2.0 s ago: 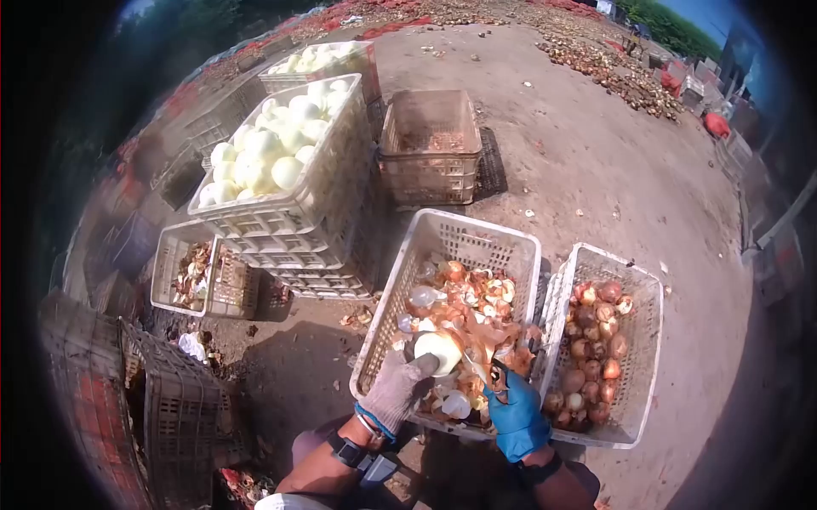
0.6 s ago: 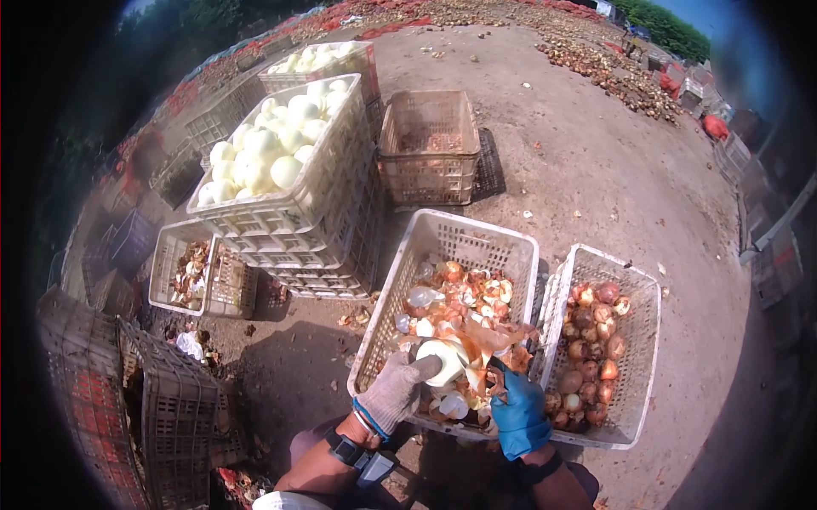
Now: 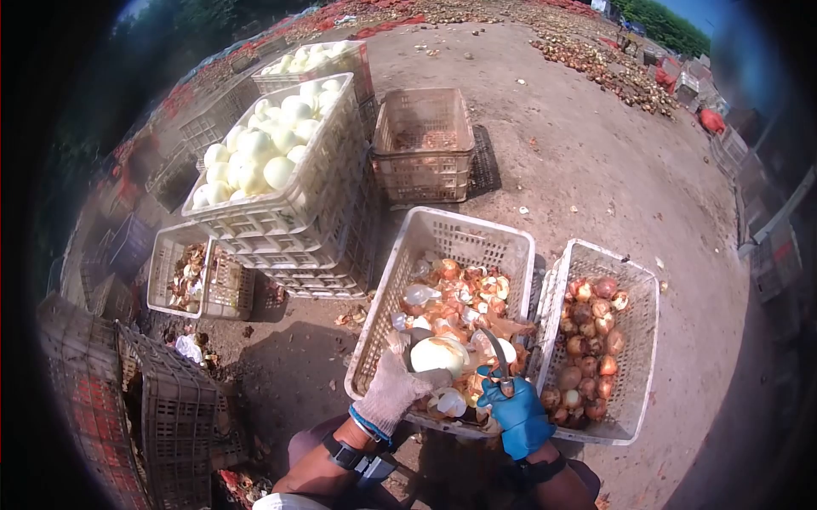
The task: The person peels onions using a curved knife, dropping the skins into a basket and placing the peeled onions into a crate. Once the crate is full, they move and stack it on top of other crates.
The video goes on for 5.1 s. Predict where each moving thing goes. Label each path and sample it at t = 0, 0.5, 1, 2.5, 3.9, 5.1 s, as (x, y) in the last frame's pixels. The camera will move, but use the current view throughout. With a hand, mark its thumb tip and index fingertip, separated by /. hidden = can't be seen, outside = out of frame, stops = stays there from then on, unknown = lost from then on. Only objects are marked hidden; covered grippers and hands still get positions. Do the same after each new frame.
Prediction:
curved knife: (499, 358) (512, 359) (517, 345) (493, 356) (502, 351) (485, 335)
white peeled onion: (438, 358) (455, 381) (456, 373) (437, 352) (434, 353) (211, 170)
left hand: (450, 380)/(435, 344) (465, 408)/(453, 363) (455, 381)/(462, 354) (442, 359)/(436, 332) (446, 362)/(426, 325) (231, 174)/(198, 161)
right hand: (482, 382)/(482, 378) (486, 379)/(491, 370) (502, 361)/(508, 358) (479, 376)/(477, 369) (477, 380)/(479, 371) (467, 374)/(478, 345)

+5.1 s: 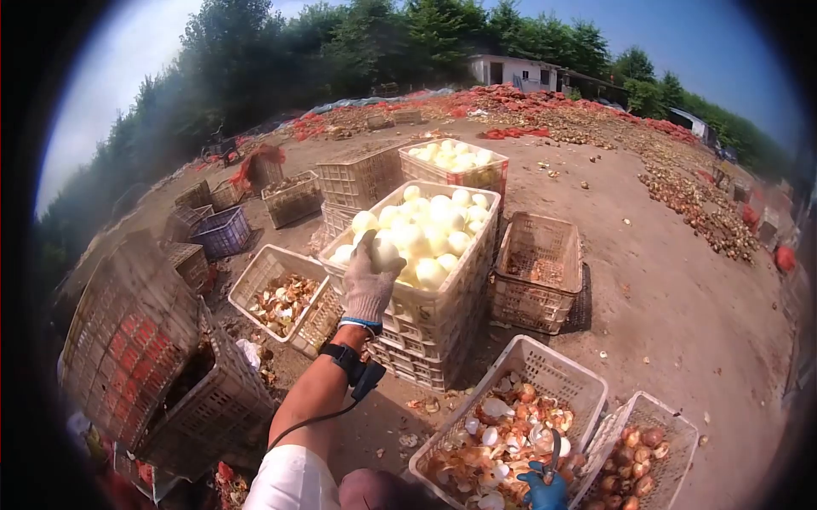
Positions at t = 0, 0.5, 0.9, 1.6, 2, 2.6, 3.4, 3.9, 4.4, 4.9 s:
curved knife: (554, 455) (549, 453) (549, 463) (653, 506) outside outside (568, 502) (543, 486) (527, 484) (555, 475)
large onion: (597, 504) (597, 504) (597, 504) (597, 504) (597, 504) (600, 504) (548, 479) (519, 464) (503, 466) (505, 473)
left hand: (400, 262)/(371, 234) (380, 271)/(367, 237) (513, 438)/(516, 416) (555, 457)/(561, 442) (614, 500)/(614, 491) outside/(594, 497) (549, 498)/(550, 468) (518, 477)/(528, 451) (501, 484)/(511, 452) (506, 488)/(512, 462)
right hand: (530, 481)/(545, 461) (520, 486)/(517, 477) (531, 487)/(504, 490) outside/(619, 509) outside outside outside/(569, 499) (537, 493)/(542, 480) (536, 498)/(540, 475) (530, 486)/(532, 473)

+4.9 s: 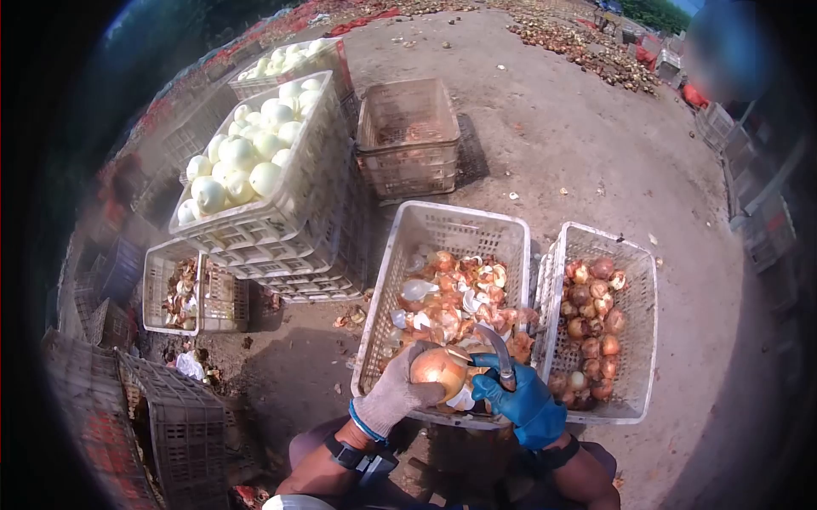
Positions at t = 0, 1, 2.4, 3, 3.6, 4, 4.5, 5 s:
curved knife: (502, 354) (485, 357) (474, 375) (477, 360) (488, 355) (486, 357) (488, 349) (494, 342)
large onion: (438, 374) (436, 354) (456, 376) (425, 346) (421, 336) (438, 340) (445, 337) (447, 337)
left hand: (447, 393)/(443, 355) (451, 380)/(435, 328) (473, 404)/(450, 349) (448, 378)/(419, 321) (426, 354)/(424, 314) (448, 363)/(438, 314) (462, 360)/(443, 312) (471, 361)/(438, 317)
right hand: (477, 379)/(472, 361) (489, 368)/(491, 334) (501, 376)/(491, 346) (461, 385)/(457, 385) (485, 375)/(485, 362) (484, 377)/(485, 354) (484, 373)/(480, 353) (504, 357)/(499, 337)

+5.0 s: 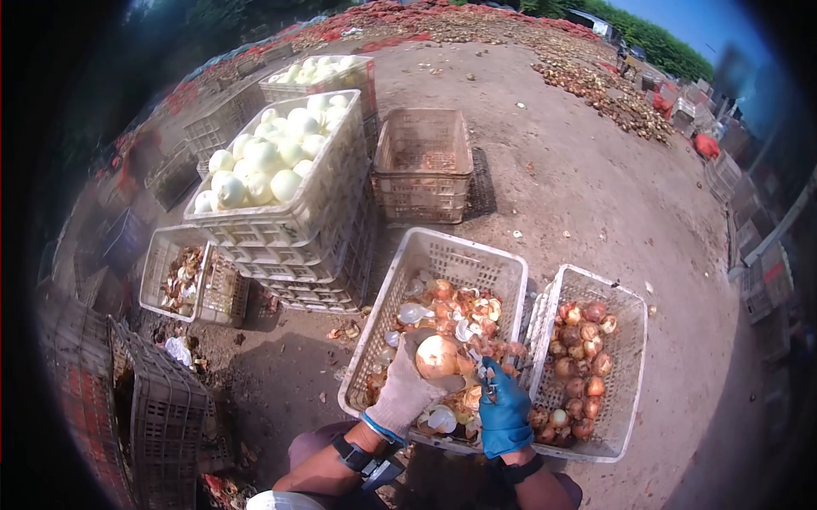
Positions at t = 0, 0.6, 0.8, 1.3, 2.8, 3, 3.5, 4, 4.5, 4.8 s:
curved knife: (481, 368) (483, 371) (499, 359) (511, 355) (510, 358) (513, 357) (483, 384) (499, 357) (473, 388) (468, 383)
large onion: (438, 358) (440, 361) (434, 361) (451, 374) (459, 384) (459, 383) (434, 354) (438, 359) (432, 355) (430, 355)
left hand: (457, 383)/(432, 338) (466, 385)/(430, 340) (460, 385)/(426, 338) (468, 399)/(448, 351) (461, 409)/(457, 361) (455, 394)/(460, 362) (423, 359)/(437, 344) (435, 368)/(435, 338) (410, 354)/(432, 346) (412, 352)/(434, 346)
right hand: (489, 384)/(486, 364) (482, 383)/(483, 373) (478, 380)/(473, 374) (488, 371)/(493, 369) (486, 377)/(487, 370) (488, 376)/(491, 372) (489, 392)/(484, 363) (480, 379)/(477, 370) (480, 395)/(481, 360) (490, 393)/(485, 360)

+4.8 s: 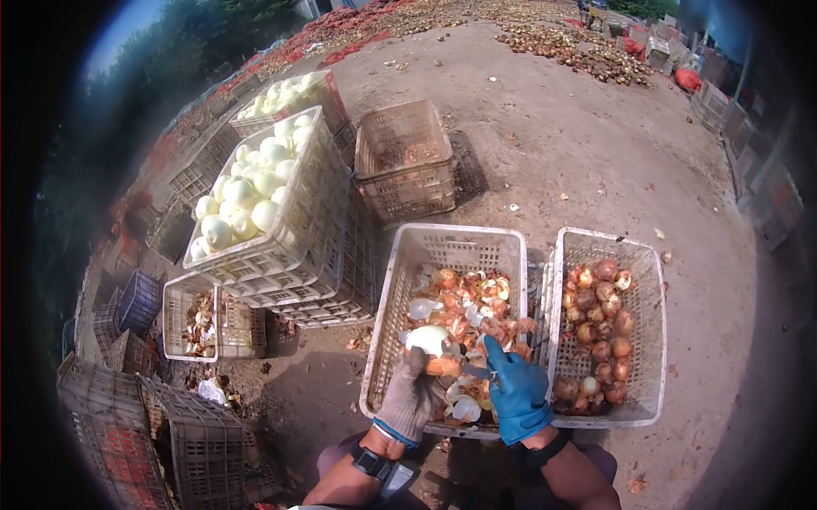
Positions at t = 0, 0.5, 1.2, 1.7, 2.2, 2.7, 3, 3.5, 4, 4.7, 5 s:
curved knife: (475, 370) (493, 364) (496, 348) (537, 344) (489, 369) (483, 374) (501, 349) (490, 366) (517, 347) (504, 355) (542, 341)
large onion: (430, 349) (437, 350) (438, 350) (459, 361) (434, 354) (438, 358) (438, 361) (461, 373) stops
left hand: (409, 349)/(433, 339) (433, 361)/(435, 334) (428, 362)/(434, 337) (440, 397)/(442, 326) (430, 368)/(430, 332) (431, 369)/(437, 341) (436, 372)/(436, 338) (465, 393)/(456, 349) (454, 387)/(457, 349) (466, 383)/(458, 355) (466, 385)/(460, 354)
right hand: (500, 376)/(488, 344) (485, 372)/(488, 351) (481, 376)/(480, 360) (494, 363)/(498, 347) (498, 376)/(489, 347) (513, 376)/(496, 341) (480, 379)/(482, 362) (488, 372)/(493, 359) (502, 358)/(508, 350) (476, 375)/(478, 362) (507, 356)/(509, 344)

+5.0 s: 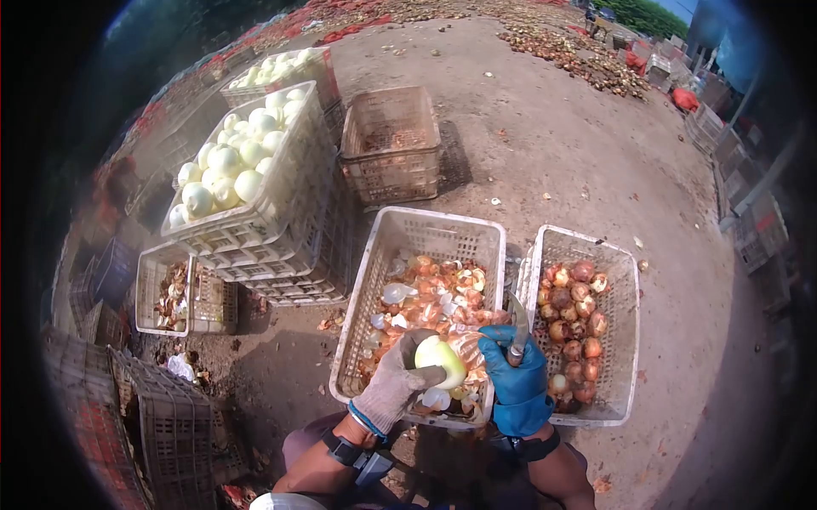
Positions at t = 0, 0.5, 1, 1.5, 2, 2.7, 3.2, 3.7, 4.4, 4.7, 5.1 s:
curved knife: (520, 331) (468, 345) (439, 358) (442, 361) (465, 342) (490, 331) (454, 360) (451, 365) (464, 355) (473, 342) (441, 364)
large onion: (440, 363) (407, 338) (402, 340) (401, 340) (405, 340) (435, 362) (412, 353) (410, 357) (432, 367) (416, 351) (394, 336)
left hand: (441, 371)/(435, 340) (385, 334)/(406, 322) (375, 328)/(404, 325) (374, 327)/(401, 321) (383, 328)/(402, 322) (433, 373)/(429, 337) (413, 365)/(407, 330) (411, 366)/(408, 332) (441, 389)/(426, 339) (409, 362)/(411, 329) (359, 326)/(394, 317)
right hand: (484, 344)/(486, 333) (467, 359)/(473, 330) (470, 365)/(455, 336) (459, 372)/(451, 347) (444, 367)/(447, 349) (479, 348)/(486, 340) (473, 371)/(460, 337) (482, 368)/(470, 339) (454, 374)/(464, 333) (471, 360)/(475, 336) (463, 372)/(455, 344)

